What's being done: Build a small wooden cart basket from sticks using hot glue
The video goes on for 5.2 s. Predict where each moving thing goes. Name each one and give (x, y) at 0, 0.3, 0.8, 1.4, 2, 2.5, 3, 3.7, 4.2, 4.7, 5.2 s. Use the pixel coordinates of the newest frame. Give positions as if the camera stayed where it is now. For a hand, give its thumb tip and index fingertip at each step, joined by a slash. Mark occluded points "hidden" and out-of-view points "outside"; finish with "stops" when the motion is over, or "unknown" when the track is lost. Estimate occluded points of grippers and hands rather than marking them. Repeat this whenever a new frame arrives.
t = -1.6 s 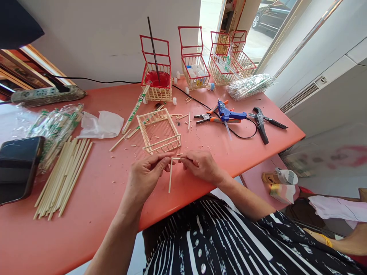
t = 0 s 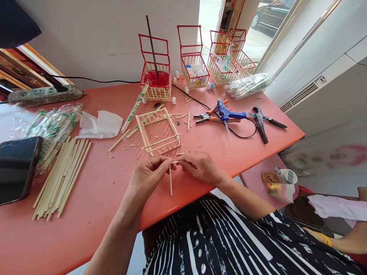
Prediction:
L-shaped wooden stick piece: (171, 176) (171, 173) (171, 173) (172, 167) (172, 166) (175, 167) (179, 168) (177, 172) stops
short wooden stick: (180, 154) (180, 154) hidden hidden hidden (193, 163) (191, 170) (189, 164) (188, 168) (188, 169) (178, 160)
left hand: (172, 160)/(175, 166) (170, 156)/(175, 156) (173, 160)/(174, 156) (173, 158)/(176, 156) (176, 161)/(175, 165) (180, 162)/(177, 164) (185, 162)/(179, 167) (188, 168)/(186, 163) (191, 171)/(188, 165) (188, 169)/(189, 167) (183, 164)/(184, 161)
right hand: (178, 163)/(178, 169) (179, 160)/(177, 166) (179, 160)/(181, 168) (182, 155)/(183, 163) (185, 154)/(185, 153) (199, 161)/(198, 164) (196, 166)/(193, 169) (192, 162)/(190, 164) (187, 168)/(184, 167) (187, 169)/(183, 168) (232, 121)/(232, 112)

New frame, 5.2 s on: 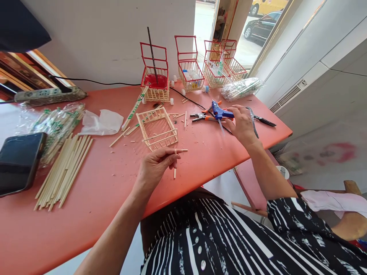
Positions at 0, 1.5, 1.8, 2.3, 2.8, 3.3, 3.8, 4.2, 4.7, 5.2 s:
blue hot glue gun: (218, 112) (206, 142) (205, 142) (205, 143) (206, 143) (206, 143) (208, 142) (207, 145) (209, 143) (210, 148)
left hand: (180, 156)/(181, 154) (173, 150)/(177, 153) stops
right hand: (225, 119)/(225, 111) (203, 152)/(209, 157) (203, 152)/(209, 157) (203, 153)/(206, 156) (204, 152)/(207, 156) (204, 154)/(209, 157) (205, 152)/(212, 156) (205, 155)/(209, 158) (207, 153)/(210, 157) (208, 157)/(209, 157)

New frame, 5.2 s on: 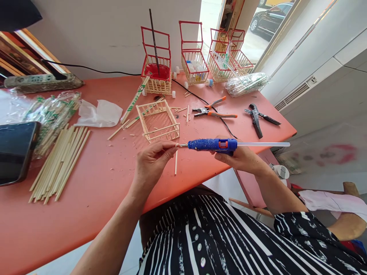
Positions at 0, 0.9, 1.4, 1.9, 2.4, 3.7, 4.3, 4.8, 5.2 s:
L-shaped wooden stick piece: (176, 160) (176, 160) (176, 160) (176, 160) (176, 160) (177, 154) (134, 81) (135, 94) (134, 95)
short wooden stick: (177, 146) (180, 148) (180, 148) (180, 148) (181, 150) (202, 136) (164, 109) (160, 118) (157, 125)
blue hot glue gun: (214, 145) (228, 99) (224, 104) stops
left hand: (176, 148)/(179, 147) (180, 150)/(182, 148) (180, 151)/(182, 148) (181, 151)/(181, 151) (184, 153)/(184, 152) (175, 168)/(170, 164) (150, 102)/(142, 106) (149, 113)/(144, 115) (148, 112)/(144, 117)
right hand: (211, 154)/(212, 154) (235, 109)/(231, 100) (228, 112)/(227, 105) (220, 116)/(217, 112) (182, 154)/(181, 151) (205, 140)/(201, 139) (167, 107)/(170, 112) (165, 118)/(168, 123) (161, 123)/(164, 128)

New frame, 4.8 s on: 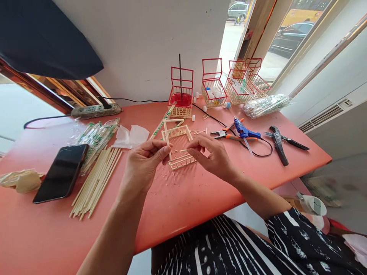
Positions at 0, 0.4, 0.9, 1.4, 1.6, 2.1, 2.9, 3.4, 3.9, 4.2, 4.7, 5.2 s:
short wooden stick: (183, 150) (180, 156) stops
right hand: (188, 149)/(190, 154) (185, 155)/(187, 159) (183, 155)/(184, 160) (182, 156)/(183, 160) (183, 156)/(184, 160) (183, 156)/(184, 161) (182, 156)/(184, 161) (183, 155)/(187, 161) stops

